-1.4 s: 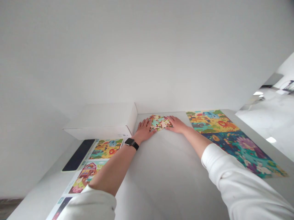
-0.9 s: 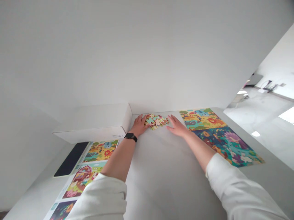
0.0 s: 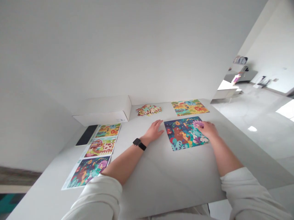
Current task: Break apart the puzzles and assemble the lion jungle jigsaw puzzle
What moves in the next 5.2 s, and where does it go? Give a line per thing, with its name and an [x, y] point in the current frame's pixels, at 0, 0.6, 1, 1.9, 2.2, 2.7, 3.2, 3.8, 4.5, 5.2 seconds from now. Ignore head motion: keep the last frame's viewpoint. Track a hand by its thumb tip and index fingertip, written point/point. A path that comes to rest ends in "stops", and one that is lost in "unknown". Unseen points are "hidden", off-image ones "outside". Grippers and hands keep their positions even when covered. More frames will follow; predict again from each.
dark blue forest jigsaw puzzle: [186, 133] [152, 158] [152, 158] [153, 164] [153, 158] [146, 156] [148, 153] [148, 154] [148, 153] [149, 152]
left hand: [163, 130]/[163, 120] [133, 137]/[130, 130] [133, 137]/[131, 138] [141, 139]/[137, 143] [140, 133]/[137, 137] [140, 125]/[134, 130] [144, 125]/[138, 132] [149, 126]/[148, 131] [146, 125]/[146, 129] [147, 129]/[145, 133]
right hand: [198, 126]/[201, 123] [167, 139]/[168, 131] [160, 131]/[160, 130] [158, 136]/[164, 139] [160, 129]/[165, 133] [160, 120]/[168, 125] [155, 132]/[158, 134] [148, 144]/[153, 140] [151, 141]/[149, 133] [152, 136]/[150, 129]

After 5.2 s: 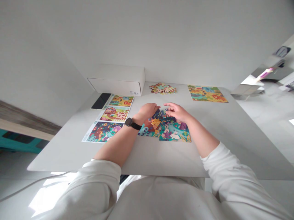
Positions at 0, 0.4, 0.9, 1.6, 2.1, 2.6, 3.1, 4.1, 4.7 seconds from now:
left hand: [160, 106]/[156, 111] [156, 108]/[154, 108] [144, 121]/[143, 115] [141, 114]/[143, 112] [147, 111]/[150, 109] [145, 127]/[144, 121] [141, 134]/[143, 126] [176, 141]/[177, 132] [181, 141]/[182, 133]
right hand: [165, 113]/[162, 107] [162, 117]/[163, 117] [156, 124]/[160, 119] [159, 123]/[159, 119] [162, 118]/[160, 117] [171, 129]/[170, 127] [176, 132]/[174, 130] [192, 119]/[191, 120] [194, 119]/[192, 119]

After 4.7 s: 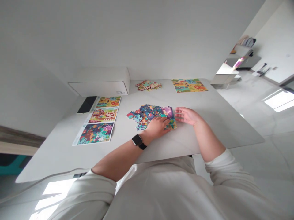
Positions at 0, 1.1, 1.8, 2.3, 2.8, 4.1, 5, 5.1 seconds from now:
left hand: [169, 130]/[170, 123] [154, 119]/[153, 121] [161, 130]/[161, 124] [160, 130]/[162, 124] [160, 128]/[161, 120] [146, 110]/[145, 112] [156, 125]/[158, 124] [154, 120]/[157, 120]
right hand: [179, 109]/[177, 109] [174, 109]/[176, 107] [169, 104]/[170, 103] [162, 109]/[166, 108] [161, 110]/[165, 111] [150, 101]/[152, 104] [165, 121]/[162, 114] [166, 122]/[162, 114]

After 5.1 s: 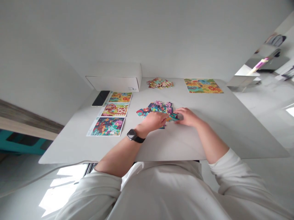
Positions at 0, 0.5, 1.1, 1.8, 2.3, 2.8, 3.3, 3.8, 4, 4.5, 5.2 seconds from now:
left hand: [164, 119]/[167, 119] [147, 102]/[151, 100] [162, 110]/[165, 108] [161, 116]/[162, 114] [164, 124]/[167, 119] [162, 119]/[160, 111] [163, 117]/[161, 110] [162, 124]/[159, 117] [161, 121]/[159, 116] [146, 107]/[145, 105] [145, 124]/[146, 116]
right hand: [175, 122]/[172, 113] [174, 122]/[172, 112] [167, 118]/[166, 114] [176, 113]/[174, 110] [171, 121]/[173, 116] [168, 118]/[167, 110] [173, 112]/[172, 105] [166, 109]/[165, 104] [170, 108]/[168, 104] [173, 125]/[172, 117] [167, 106]/[166, 103]

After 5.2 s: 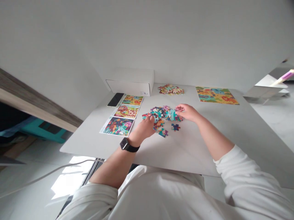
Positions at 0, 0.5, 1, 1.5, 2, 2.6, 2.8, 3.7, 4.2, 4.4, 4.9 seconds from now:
dark blue forest jigsaw puzzle: [164, 119] [164, 120] [167, 121] [165, 124] stops
left hand: [152, 129]/[154, 121] [158, 113]/[158, 105] [163, 113]/[162, 110] [166, 116]/[164, 111] [165, 113]/[166, 110] [166, 111]/[166, 113] [166, 109]/[167, 110] [170, 107]/[169, 111] [165, 109]/[162, 114] [161, 111]/[159, 115] [156, 134]/[153, 116]
right hand: [176, 113]/[176, 109] [173, 124]/[168, 114] [178, 115]/[175, 112] [171, 127]/[169, 121] [170, 129]/[169, 120] [169, 124]/[165, 115] [170, 122]/[166, 118] [175, 115]/[173, 112] [172, 116]/[169, 112] [170, 118]/[166, 114] [180, 119]/[179, 113]

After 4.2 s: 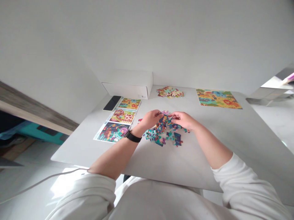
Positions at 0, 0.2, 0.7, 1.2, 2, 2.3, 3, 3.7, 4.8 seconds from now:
dark blue forest jigsaw puzzle: [165, 128] [164, 129] [164, 130] [169, 129] [170, 126] [169, 126] [162, 115] [157, 107] [157, 105]
left hand: [163, 115]/[160, 119] [158, 117]/[157, 120] [153, 141]/[151, 121] [164, 142]/[164, 123] [166, 130]/[161, 116] [167, 130]/[163, 116] [163, 122]/[162, 109] [156, 114]/[156, 102] [154, 108]/[154, 100]
right hand: [171, 122]/[168, 118] [168, 124]/[165, 119] [179, 124]/[178, 118] [171, 118]/[169, 113] [172, 130]/[172, 116] [172, 144]/[173, 126] [164, 124]/[164, 110] [159, 115]/[159, 102] [160, 110]/[158, 101]

